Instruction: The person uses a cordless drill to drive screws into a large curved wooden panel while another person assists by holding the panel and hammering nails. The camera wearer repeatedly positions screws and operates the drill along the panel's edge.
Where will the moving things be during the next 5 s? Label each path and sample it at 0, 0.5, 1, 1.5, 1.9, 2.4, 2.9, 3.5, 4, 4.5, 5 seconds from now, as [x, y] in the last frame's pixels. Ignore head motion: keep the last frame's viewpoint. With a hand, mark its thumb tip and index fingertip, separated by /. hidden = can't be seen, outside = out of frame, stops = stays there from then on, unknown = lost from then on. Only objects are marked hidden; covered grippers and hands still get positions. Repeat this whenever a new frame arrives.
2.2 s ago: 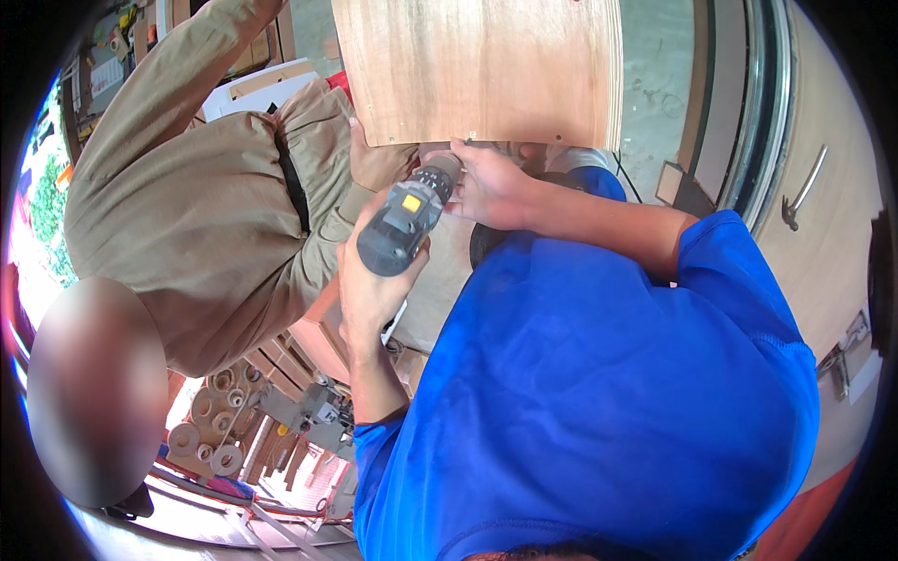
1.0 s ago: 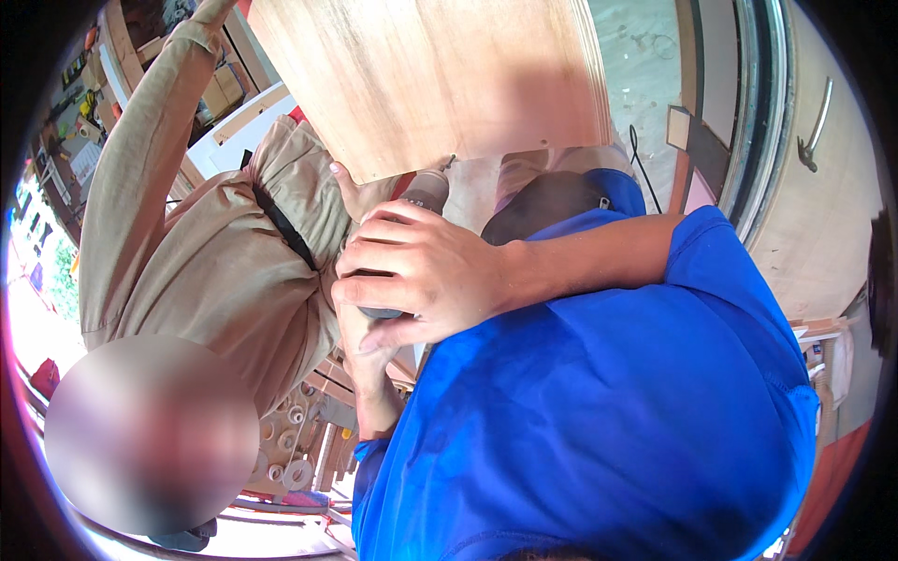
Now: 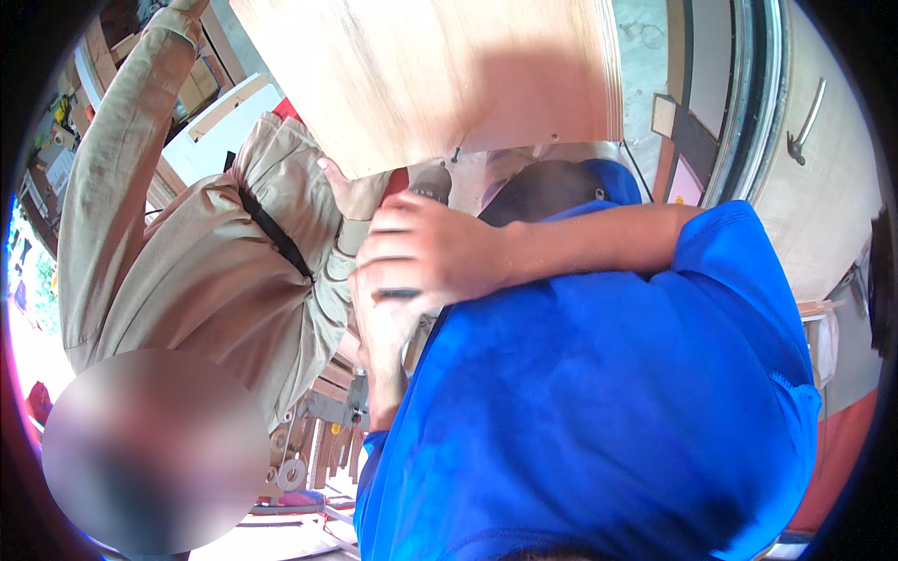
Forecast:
grey and yellow cordless drill: [413, 236] [435, 246] [447, 239] [444, 221] [410, 244] [316, 195] [297, 170] hidden hidden [410, 92] [234, 115]
dark metal screw: hidden hidden hidden hidden hidden hidden hidden [577, 38] [611, 106] [760, 249] hidden
left hand: [438, 280]/[404, 252] [448, 291]/[409, 256] [452, 287]/[430, 232] [451, 249]/[432, 213] [410, 216]/[392, 198] [382, 171]/[362, 129] [342, 137]/[326, 103] [439, 110]/[412, 105] [432, 63]/[406, 51] outside [277, 102]/[255, 87]
right hand: [387, 308]/[368, 284] [405, 321]/[397, 304] [411, 303]/[412, 286] [421, 273]/[412, 256] [401, 265]/[391, 237] [637, 153]/[637, 150] [663, 185]/[663, 188] [577, 40]/[580, 39] [618, 104]/[618, 107] [756, 225]/[754, 229] [745, 225]/[744, 230]

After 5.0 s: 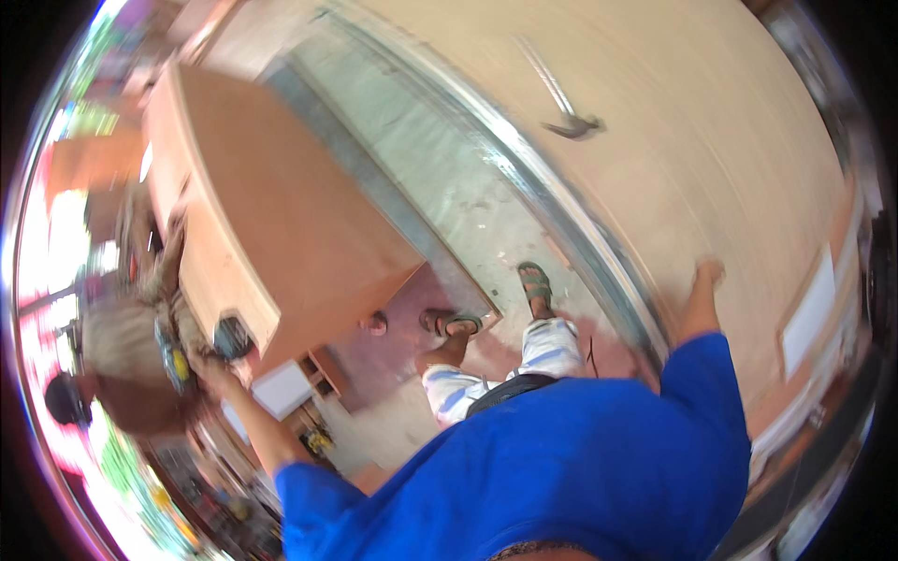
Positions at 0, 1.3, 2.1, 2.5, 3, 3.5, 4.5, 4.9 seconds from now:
grey and yellow cordless drill: [180, 358] [176, 324] [258, 452] [260, 458] [237, 464] [225, 440] [204, 422] [220, 424]
dark metal screw: hidden hidden hidden [266, 393] [253, 412] [255, 393] [234, 390] [234, 390]
left hand: [194, 354]/[191, 347] [199, 328]/[197, 332] [266, 453]/[240, 435] [269, 460]/[248, 446] [246, 467]/[231, 452] [232, 450]/[222, 430] [218, 438]/[214, 419] [229, 441]/[231, 434]
right hand: [701, 255]/[708, 259] [235, 261]/[237, 246] [254, 352]/[258, 355] [248, 387]/[252, 394] [240, 402]/[242, 413] [247, 393]/[244, 404] [190, 435]/[187, 420] [202, 437]/[199, 425]

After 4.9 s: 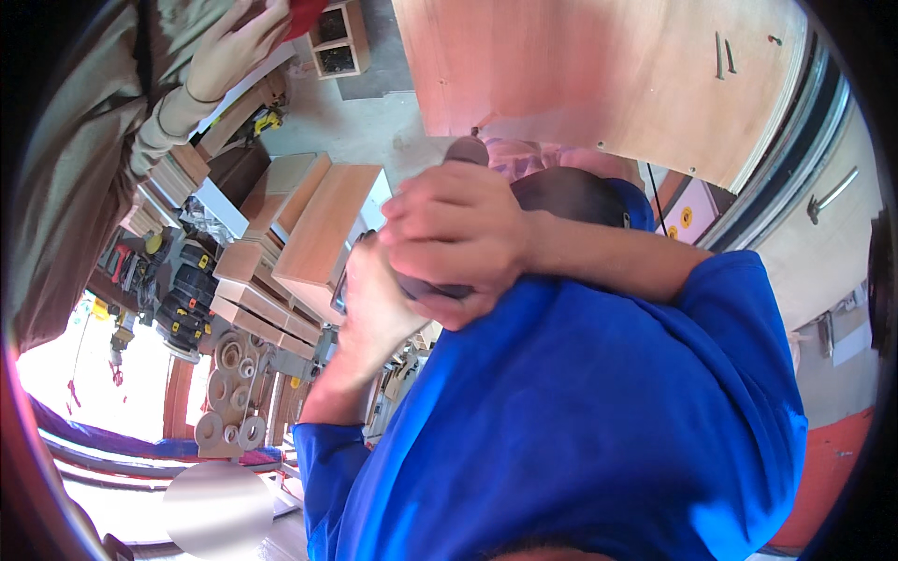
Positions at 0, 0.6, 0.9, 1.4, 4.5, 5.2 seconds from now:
grey and yellow cordless drill: [446, 231] [436, 209] outside outside hidden hidden
left hand: [452, 268]/[435, 235] [448, 241]/[424, 187] [462, 45]/[433, 1] outside [538, 448]/[535, 458] [560, 322]/[563, 316]
right hand: [410, 289]/[394, 253] [492, 201]/[498, 152] outside/[690, 1] [646, 130]/[659, 135] [494, 326]/[493, 323] [513, 354]/[513, 351]

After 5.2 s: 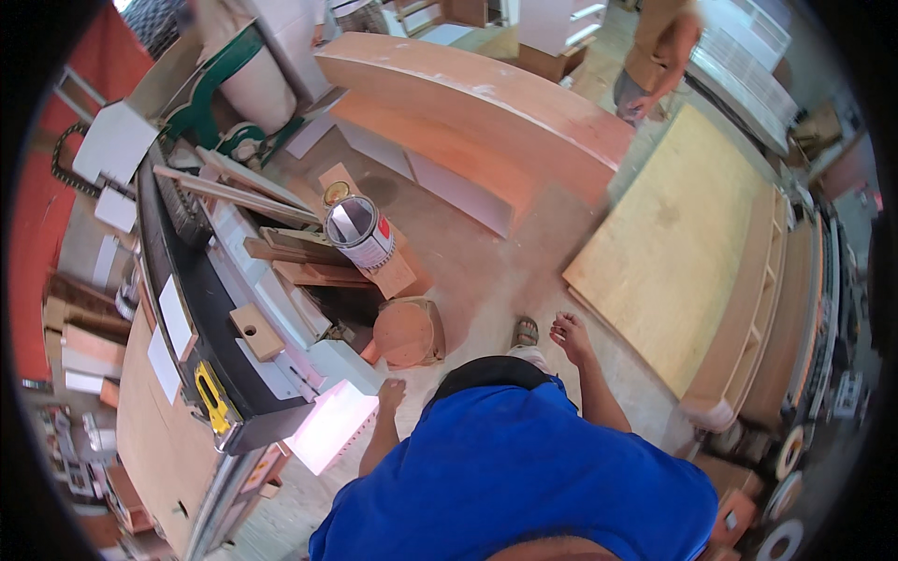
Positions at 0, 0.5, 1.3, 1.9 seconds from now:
left hand: [405, 381]/[401, 382] [459, 361]/[458, 359] [434, 291]/[436, 292] [493, 346]/[485, 344]
right hand: [558, 314]/[557, 317] [578, 268]/[583, 282] [574, 249]/[570, 255] [549, 208]/[549, 213]

